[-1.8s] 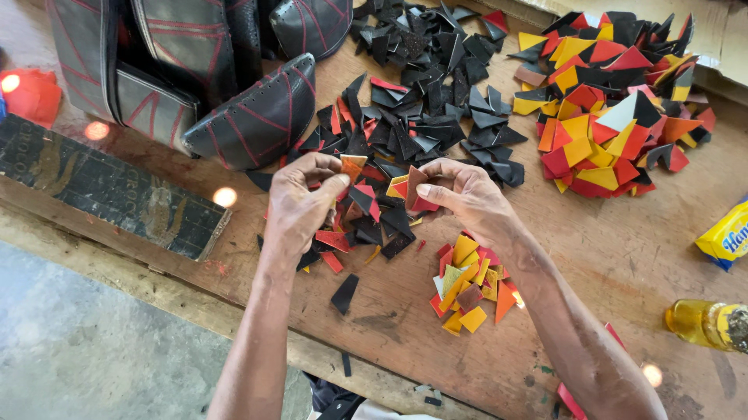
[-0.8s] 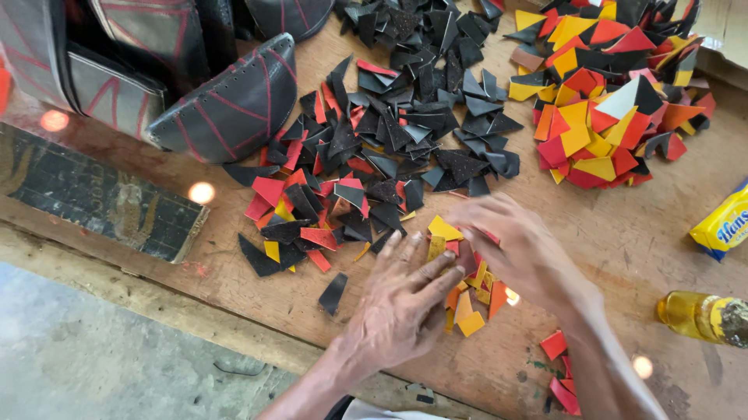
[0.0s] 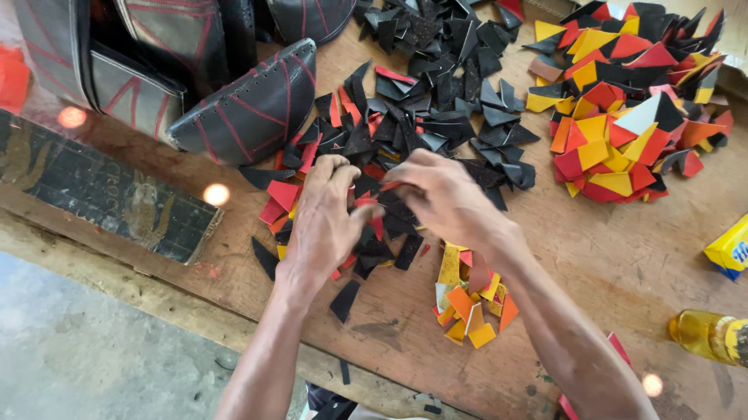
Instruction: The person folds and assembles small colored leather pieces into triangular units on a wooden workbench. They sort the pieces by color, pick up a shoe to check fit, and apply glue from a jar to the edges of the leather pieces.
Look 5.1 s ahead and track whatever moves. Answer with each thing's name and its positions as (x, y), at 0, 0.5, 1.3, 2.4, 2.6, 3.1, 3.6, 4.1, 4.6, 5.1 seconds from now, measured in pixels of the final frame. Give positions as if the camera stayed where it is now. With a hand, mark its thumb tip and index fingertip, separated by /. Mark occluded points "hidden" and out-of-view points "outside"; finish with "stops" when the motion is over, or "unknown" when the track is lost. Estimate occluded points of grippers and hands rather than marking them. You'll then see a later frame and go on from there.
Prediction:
pointed red leather piece: hidden (371, 216) (334, 150) hidden hidden hidden hidden hidden hidden hidden
small red leather piece: hidden (376, 164) (410, 166) hidden hidden hidden hidden hidden hidden hidden
bunch of red leather pieces: hidden hidden hidden hidden (286, 195) (289, 202) (288, 200) (286, 190) (326, 266) (315, 254)
left hand: (373, 209)/(358, 170) (365, 215)/(362, 200) (320, 161)/(309, 144) (330, 209)/(332, 192) (277, 208)/(272, 171) (304, 215)/(285, 175) (296, 200)/(290, 187) (299, 190)/(291, 170) (327, 281)/(331, 239) (315, 264)/(319, 246)
right hand: (407, 190)/(393, 180) (376, 176)/(375, 154) (420, 158)/(411, 145) (421, 232)/(421, 215) (366, 234)/(354, 215) (363, 218)/(361, 193) (364, 212)/(369, 194) (385, 232)/(380, 206) (379, 223)/(363, 201) (376, 229)/(355, 209)

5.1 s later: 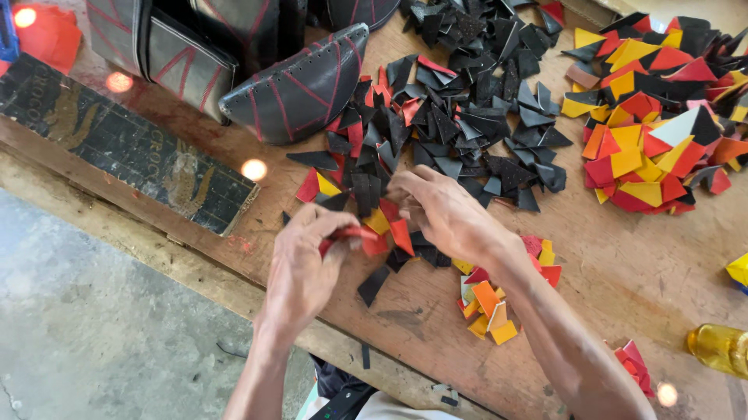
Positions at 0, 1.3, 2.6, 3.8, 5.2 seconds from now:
black four-sided leather piece: (373, 285) (373, 285) (405, 274) hidden hidden
bunch of red leather pieces: (351, 236) (499, 272) hidden hidden hidden
left hand: (350, 245)/(356, 227) (487, 292)/(500, 253) (406, 286)/(407, 264) (327, 205)/(318, 194) (449, 242)/(451, 221)
right hand: (411, 217)/(392, 195) (528, 268)/(495, 237) (409, 224)/(413, 206) (363, 211)/(352, 192) (471, 236)/(465, 219)

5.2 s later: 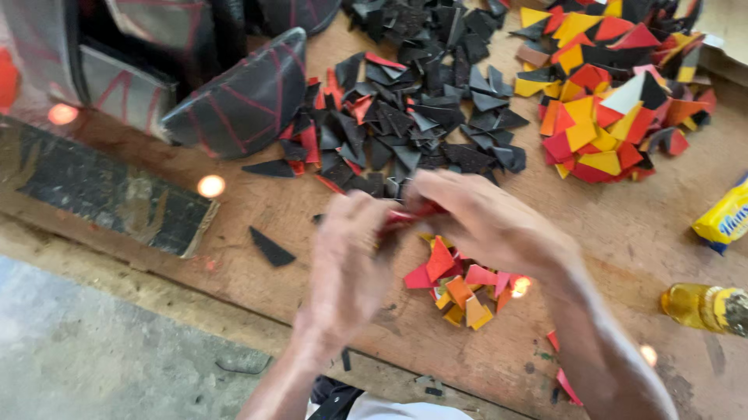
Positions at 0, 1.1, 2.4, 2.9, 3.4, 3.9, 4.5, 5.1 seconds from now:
red trapezoid leather piece: hidden hidden (398, 91) (425, 100) stops
yellow leather piece: hidden hidden (415, 105) (415, 105) (406, 107) (430, 115) (464, 127) (494, 203)
left hand: (405, 237)/(403, 216) (367, 247)/(326, 208) (402, 176)/(405, 137) (400, 139)/(382, 100) (371, 135)/(374, 120) (382, 149)/(383, 132) (390, 142)/(377, 126) (471, 234)/(472, 212)
right hand: (428, 228)/(420, 212) (445, 177)/(432, 149) (453, 156)/(450, 134) (449, 131)/(446, 129) (411, 125)/(421, 112) (412, 115)/(415, 99) (468, 126)/(458, 112) (492, 192)/(485, 187)

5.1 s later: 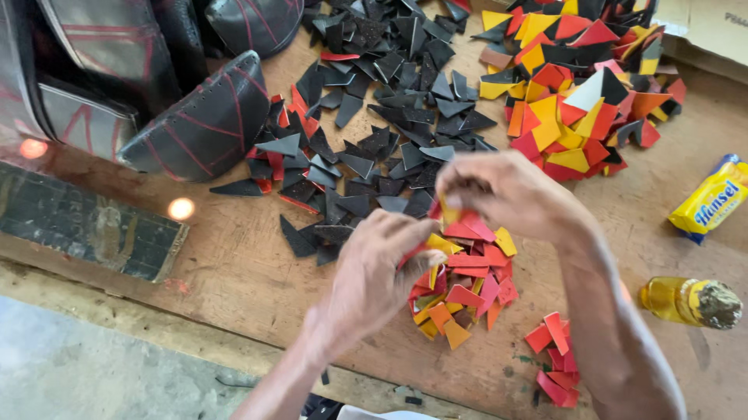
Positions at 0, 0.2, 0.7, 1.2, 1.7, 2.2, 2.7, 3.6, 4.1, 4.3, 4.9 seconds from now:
red trapezoid leather piece: (354, 121) (354, 121) (354, 121) (419, 179) (427, 207) hidden hidden hidden hidden hidden hidden
yellow leather piece: (450, 211) (468, 251) hidden hidden hidden hidden hidden hidden hidden hidden hidden
pale yellow triangular leather piece: (434, 217) (434, 217) (433, 209) (433, 196) (462, 217) hidden hidden hidden hidden hidden hidden
long red leather piece: hidden hidden hidden hidden hidden hidden (273, 100) (273, 100) (339, 150) (341, 157) (397, 183)
left hand: (428, 245)/(427, 222) (386, 268)/(391, 224) (376, 209)/(388, 180) (409, 193)/(409, 177) (411, 225)/(418, 210) (430, 244)/(432, 225) (381, 227)/(362, 183) (295, 143)/(283, 117) (334, 132)/(313, 118) (328, 116)/(321, 113) (390, 237)/(388, 209)
right hand: (451, 200)/(445, 195) (477, 246)/(461, 239) (440, 215)/(425, 198) (433, 200)/(437, 184) (466, 214)/(453, 198) (439, 196)/(439, 181) (328, 104)/(320, 94) (364, 153)/(354, 134) (357, 161)/(360, 134) (372, 153)/(367, 137) (417, 173)/(414, 170)

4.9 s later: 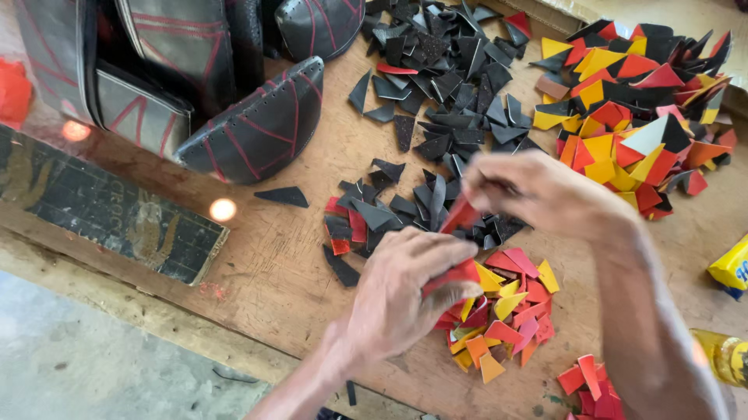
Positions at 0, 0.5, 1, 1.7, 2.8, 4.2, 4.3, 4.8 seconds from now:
long red leather piece: (459, 213) (434, 270) hidden hidden hidden hidden hidden hidden
left hand: (458, 275)/(460, 246) (339, 223)/(332, 204) (337, 246)/(326, 217) (317, 215)/(319, 176) (337, 223)/(326, 210) (331, 198)/(331, 174) (331, 197)/(331, 182) (330, 200)/(327, 182)
right hand: (477, 204)/(474, 201) (417, 207)/(405, 187) (398, 239)/(400, 219) (381, 217)/(379, 187) (428, 177)/(429, 162) (390, 195)/(374, 170) (389, 195)/(378, 173) (395, 233)/(383, 211)

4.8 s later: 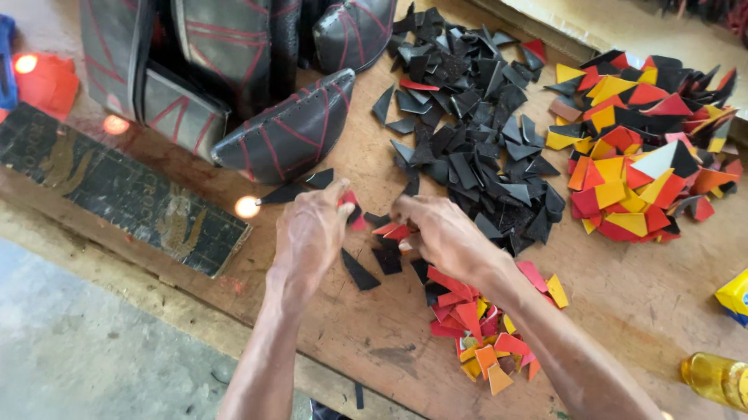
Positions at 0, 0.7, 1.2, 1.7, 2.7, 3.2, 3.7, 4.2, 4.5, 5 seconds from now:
pile of black leather pieces: (477, 134) (477, 134) (477, 134) (477, 134) (488, 145) (486, 133) (486, 133) (470, 135) (463, 133) (463, 133)
left hand: (351, 203)/(349, 186) (356, 208)/(342, 205) (436, 242)/(448, 239) (372, 227)/(367, 215) (409, 256)/(404, 218) (434, 215)/(441, 188) (406, 274)/(397, 225) (447, 251)/(442, 194) (452, 250)/(466, 220) (449, 248)/(450, 239)
right hand: (412, 239)/(402, 217) (425, 221)/(429, 209) (512, 288)/(500, 274) (533, 318)/(517, 278) (510, 237)/(520, 186) (559, 217)/(556, 187) (515, 239)/(517, 225) (522, 216)/(518, 199) (559, 206)/(550, 189) (532, 203)/(535, 179)

